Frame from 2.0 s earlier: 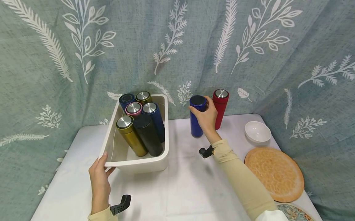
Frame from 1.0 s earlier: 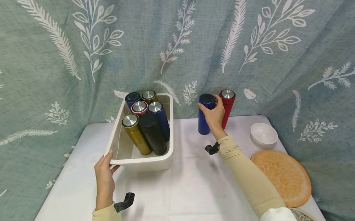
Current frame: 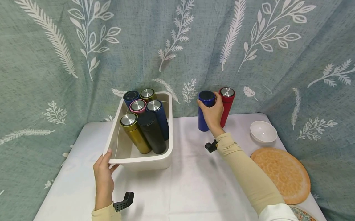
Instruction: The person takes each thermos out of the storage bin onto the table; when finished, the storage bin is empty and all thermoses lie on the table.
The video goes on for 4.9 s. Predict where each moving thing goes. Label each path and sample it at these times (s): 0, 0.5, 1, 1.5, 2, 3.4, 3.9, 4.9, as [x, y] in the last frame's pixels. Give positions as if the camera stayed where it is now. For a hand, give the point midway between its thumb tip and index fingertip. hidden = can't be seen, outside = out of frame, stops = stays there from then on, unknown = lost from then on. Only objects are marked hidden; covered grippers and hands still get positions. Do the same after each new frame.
right hand: [198, 96] [200, 96] [200, 93] [199, 89] [195, 87] [172, 101] [168, 106] [152, 117]

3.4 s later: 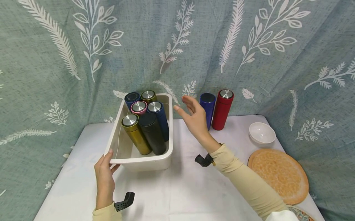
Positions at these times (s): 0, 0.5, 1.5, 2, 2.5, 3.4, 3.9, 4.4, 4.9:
right hand: [173, 102] [168, 107] [153, 117] [149, 120] [148, 120] [145, 121] [144, 121] stops

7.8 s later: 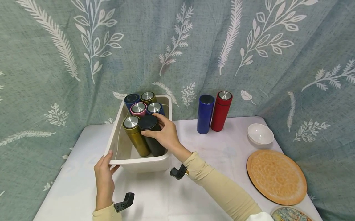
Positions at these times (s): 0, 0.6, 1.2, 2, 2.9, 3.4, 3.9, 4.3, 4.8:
black thermos: [153, 136] [152, 134] [153, 130] [156, 125] [158, 119] [167, 116] [180, 113] [183, 116] [187, 120]
right hand: [141, 123] [141, 120] [142, 115] [144, 111] [150, 106] [156, 103] [170, 100] [174, 102] [177, 105]

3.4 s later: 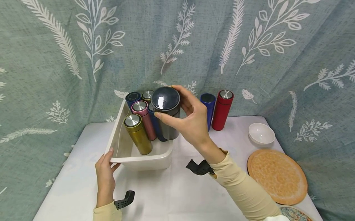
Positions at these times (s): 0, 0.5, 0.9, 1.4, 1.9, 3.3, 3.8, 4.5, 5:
black thermos: [168, 114] [181, 112] [184, 115] [187, 119] [188, 124] [186, 123] [186, 120] [186, 116] [186, 116]
right hand: [157, 102] [171, 99] [175, 101] [178, 104] [180, 109] [177, 109] [178, 105] [177, 101] [178, 101]

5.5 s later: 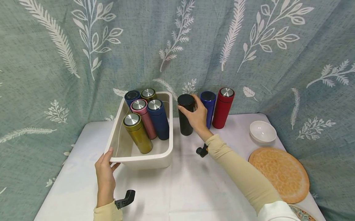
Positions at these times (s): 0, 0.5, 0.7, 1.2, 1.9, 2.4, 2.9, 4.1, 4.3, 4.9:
right hand: [178, 100] [177, 100] [177, 100] [178, 100] [180, 98] [177, 96] [168, 96] [150, 96] [149, 97] [147, 96]

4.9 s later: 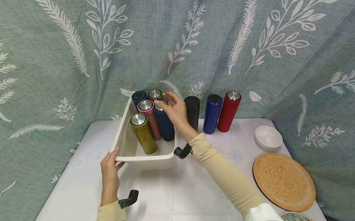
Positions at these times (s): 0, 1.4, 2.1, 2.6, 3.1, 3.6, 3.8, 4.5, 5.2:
navy thermos with silver lid: [165, 122] [165, 122] [165, 122] [165, 121] [165, 121] [165, 122] [165, 122] [165, 119] [166, 113]
right hand: [155, 97] [153, 104] [153, 107] [153, 107] [154, 107] [154, 107] [154, 107] [152, 103] [154, 96]

